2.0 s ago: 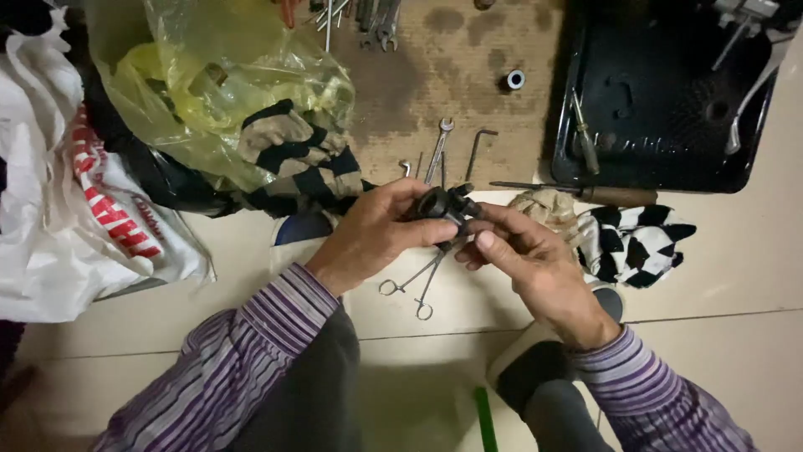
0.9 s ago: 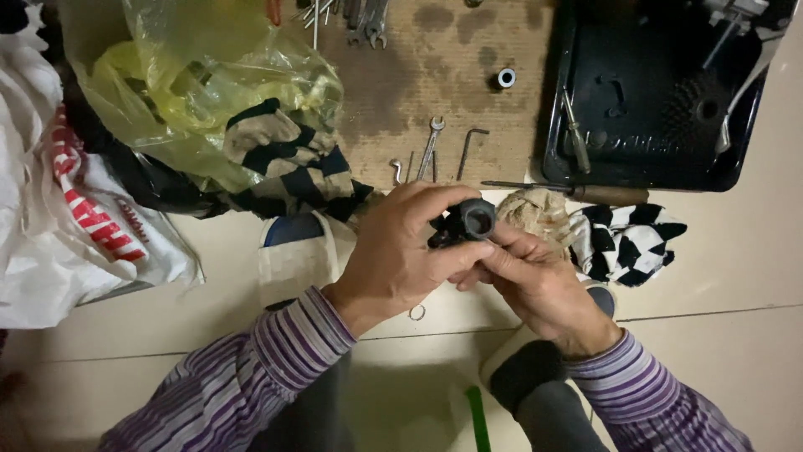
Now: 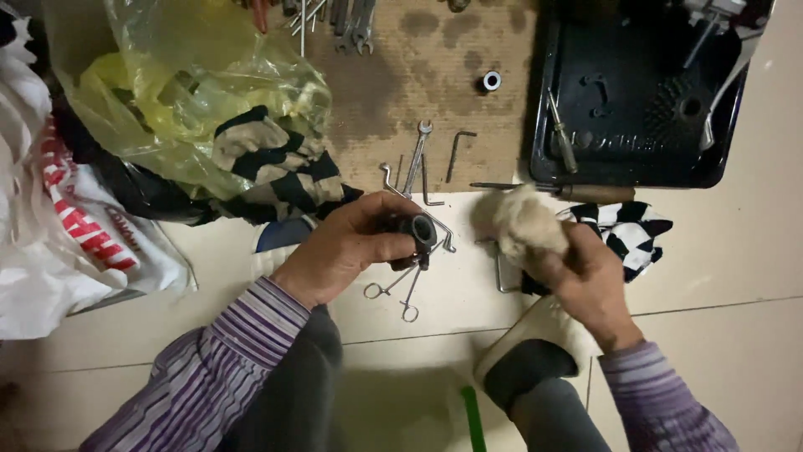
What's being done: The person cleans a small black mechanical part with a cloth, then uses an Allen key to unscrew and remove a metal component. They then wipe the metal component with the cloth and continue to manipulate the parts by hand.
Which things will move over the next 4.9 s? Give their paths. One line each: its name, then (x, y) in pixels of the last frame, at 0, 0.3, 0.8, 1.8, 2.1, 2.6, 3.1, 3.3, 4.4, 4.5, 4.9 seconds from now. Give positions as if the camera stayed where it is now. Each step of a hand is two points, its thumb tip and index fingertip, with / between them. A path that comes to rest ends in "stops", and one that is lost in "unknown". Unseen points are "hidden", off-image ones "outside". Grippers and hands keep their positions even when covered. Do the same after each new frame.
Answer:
small black mechanical part: (412, 237) (417, 242) (424, 272) (427, 284) (430, 251) (422, 250) (409, 260) (406, 228) (396, 245) (395, 246) (396, 217)
beige cloth: (524, 226) (483, 252) (472, 278) (458, 252) (509, 242) (494, 232) (437, 230) (509, 219) (422, 230) (415, 230) (470, 226)
left hand: (416, 248)/(422, 210) (427, 261)/(434, 215) (437, 282)/(455, 237) (436, 245)/(458, 236) (419, 218)/(454, 224) (411, 205)/(440, 231) (420, 208)/(441, 233) (392, 176)/(441, 206) (418, 188)/(430, 222) (417, 187)/(425, 222) (385, 170)/(430, 188)
right hand: (539, 259)/(545, 234) (486, 275)/(475, 252) (465, 276)/(462, 247) (452, 252)/(462, 237) (509, 241)/(516, 201) (519, 197)/(510, 173) (446, 233)/(446, 214) (536, 185)/(536, 161) (411, 260)/(429, 209) (403, 250)/(422, 215) (482, 189)/(488, 170)

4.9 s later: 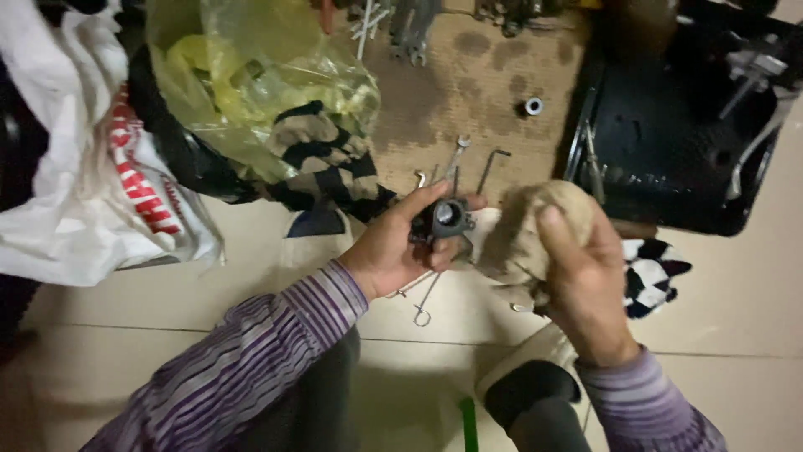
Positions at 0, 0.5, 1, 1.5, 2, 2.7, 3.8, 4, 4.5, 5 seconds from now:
small black mechanical part: (443, 220) (440, 217) (479, 224) (498, 231) (480, 246) (442, 204) (406, 188) (397, 185) (399, 188) (412, 193)
beige cloth: (537, 234) (498, 251) (512, 287) (512, 287) (512, 287) (489, 303) (536, 303) stops
dark Allen key: (455, 181) (455, 181) (455, 181) (455, 181) (455, 181) (455, 181) (455, 181) (455, 181) (474, 194) (485, 221)
silver offset wrench: (420, 183) (420, 183) (420, 183) (420, 183) (420, 183) (420, 183) (420, 183) (448, 213) (436, 248) (436, 248)
left hand: (441, 172)/(479, 195) (436, 169)/(479, 184) (476, 206)/(485, 193) (472, 216)/(476, 208) (475, 233)/(486, 232) (428, 183)/(449, 192) (390, 174)/(410, 176) (384, 173)/(404, 178) (385, 173)/(402, 179) (396, 170)/(417, 183)
right hand: (538, 201)/(544, 183) (487, 290)/(507, 249) (491, 250)/(498, 204) (527, 236)/(513, 206) (505, 235)/(491, 213) (491, 284)/(499, 268) (472, 223)/(475, 223) (447, 240)/(457, 223) (478, 218)/(485, 204) (472, 222)/(473, 221)

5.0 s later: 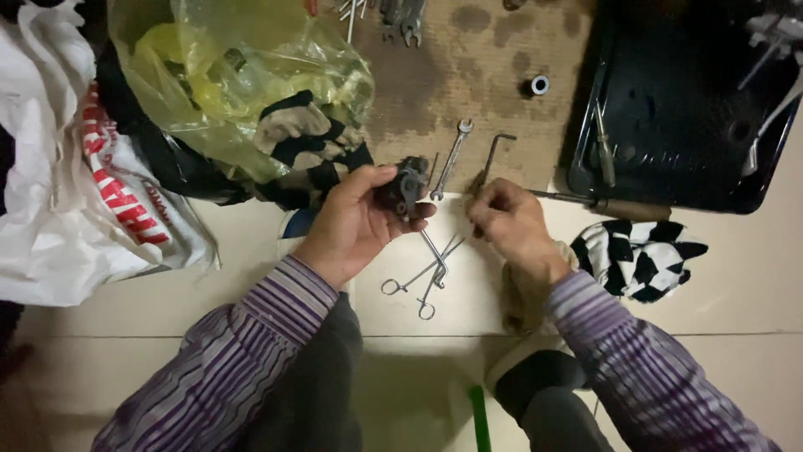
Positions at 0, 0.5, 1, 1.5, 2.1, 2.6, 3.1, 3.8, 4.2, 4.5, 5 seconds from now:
small black mechanical part: (404, 187) (450, 197) (466, 197) (411, 164) (434, 178) (426, 177) (456, 177) (482, 190) (480, 199) (482, 217) (484, 200)
dark Allen key: (477, 223) (560, 277) hidden (540, 204) (541, 220) stops
dark Allen key: (492, 153) (492, 153) (492, 153) (492, 153) (502, 138) (499, 145) (526, 228) (545, 250) (542, 213) (534, 214) (536, 221)
left hand: (386, 163)/(410, 176) (433, 172)/(456, 183) (458, 186)/(468, 173) (393, 152)/(410, 146) (427, 174)/(433, 140) (418, 173)/(426, 140) (448, 170)/(451, 143) (490, 207)/(488, 149) (488, 205)/(489, 162) (478, 194)/(490, 198) (486, 211)/(489, 163)
right hand: (471, 213)/(472, 211) (515, 285)/(519, 249) (541, 240)/(539, 236) (508, 204)/(503, 210) (498, 157)/(508, 152) (497, 163)/(505, 155) (520, 207)/(508, 188) (523, 216)/(513, 216) (525, 215)/(524, 209) (517, 221)/(520, 215) (544, 201)/(549, 177)

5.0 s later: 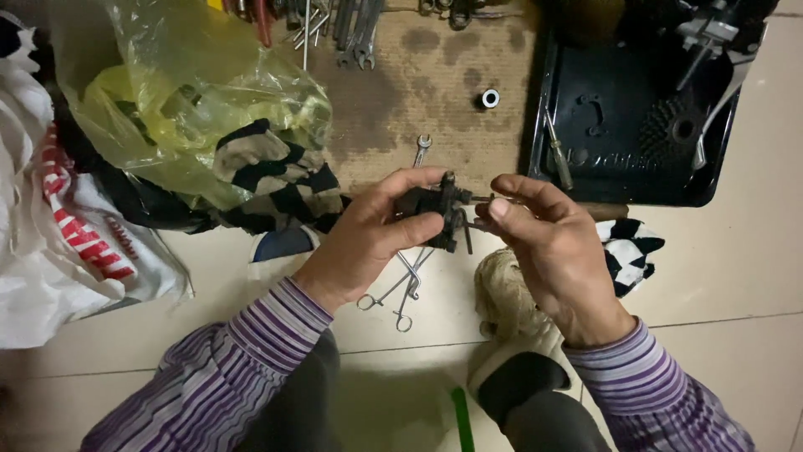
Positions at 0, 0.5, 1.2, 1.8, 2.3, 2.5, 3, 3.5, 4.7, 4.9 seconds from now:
small black mechanical part: (437, 210) (421, 212) (420, 212) (409, 205) (411, 209) (414, 212) (414, 210) (401, 203) (394, 201) (391, 198)
dark Allen key: (478, 226) (453, 218) (458, 221) (445, 216) (459, 222) (462, 217) (472, 208) (440, 218) (427, 209) (421, 217)
left hand: (438, 220)/(440, 174) (422, 202)/(433, 183) (417, 202)/(431, 193) (411, 190)/(421, 181) (420, 188)/(428, 190) (422, 191)/(428, 195) (430, 203)/(432, 194) (401, 185)/(413, 202) (402, 185)/(406, 186) (393, 185)/(392, 191)
right hand: (492, 206)/(499, 183) (483, 240)/(479, 220) (486, 231)/(483, 214) (464, 263)/(455, 251) (459, 252)/(464, 231) (488, 210)/(492, 191) (488, 179)/(490, 168) (432, 274)/(431, 255) (429, 218)/(435, 203) (427, 274)/(419, 258)

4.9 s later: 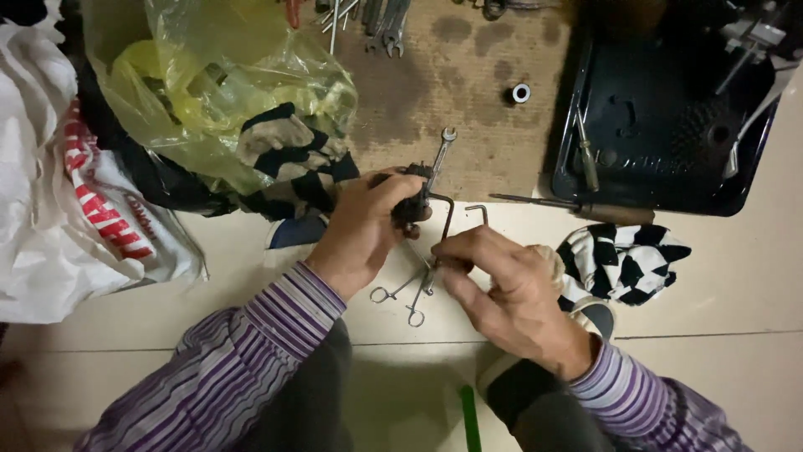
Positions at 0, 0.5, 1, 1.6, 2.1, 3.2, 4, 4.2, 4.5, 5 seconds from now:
small black mechanical part: (410, 197) (416, 204) (417, 203) (411, 201) (417, 201) (423, 208) (423, 201) (424, 202) (429, 203) (431, 208)
dark Allen key: (448, 218) (459, 221) (454, 209) (464, 236) (456, 244) (475, 226) (478, 212) (473, 209) (468, 209) (469, 219)
left hand: (413, 184)/(412, 191) (418, 184)/(423, 183) (426, 188)/(428, 182) (420, 181)/(425, 183) (429, 189)/(427, 170) (436, 196)/(435, 176) (434, 195)/(431, 167) (433, 191)/(431, 166) (443, 195)/(433, 164) (446, 205)/(431, 169)
right hand: (444, 276)/(438, 260) (450, 243)/(445, 228) (459, 220)/(454, 206) (476, 224)/(474, 218) (463, 226)/(460, 224) (463, 226)/(458, 222) (479, 231)/(462, 215) (469, 222)/(453, 215) (462, 217)/(450, 219) (447, 224)/(449, 229)

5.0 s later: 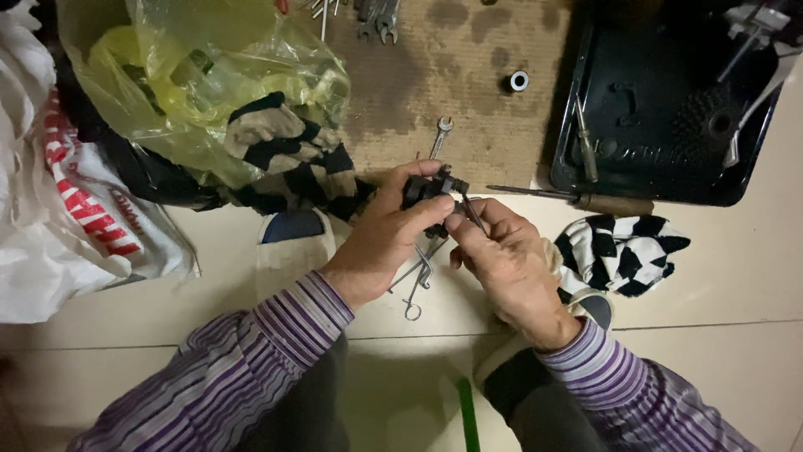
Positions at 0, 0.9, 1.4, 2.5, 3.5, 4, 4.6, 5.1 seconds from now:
small black mechanical part: (434, 202) (434, 200) (521, 211) (520, 224) (505, 230) (499, 225) (485, 220) (483, 225)
dark Allen key: (473, 213) (548, 212) (663, 267) (618, 244) (582, 248) (568, 247) (552, 239) (551, 251)
left hand: (450, 200)/(433, 161) (439, 171)/(454, 181) (517, 180)/(542, 174) (521, 207)/(529, 190) (516, 217)/(519, 202) (513, 223)/(508, 197) (496, 209)/(494, 190) (496, 218)/(495, 193)
right hand: (450, 218)/(452, 224) (514, 235)/(522, 225) (659, 297)/(654, 271) (653, 264)/(657, 246) (624, 274)/(633, 255) (603, 276)/(590, 235) (601, 278)/(589, 242) (604, 266)/(632, 207)

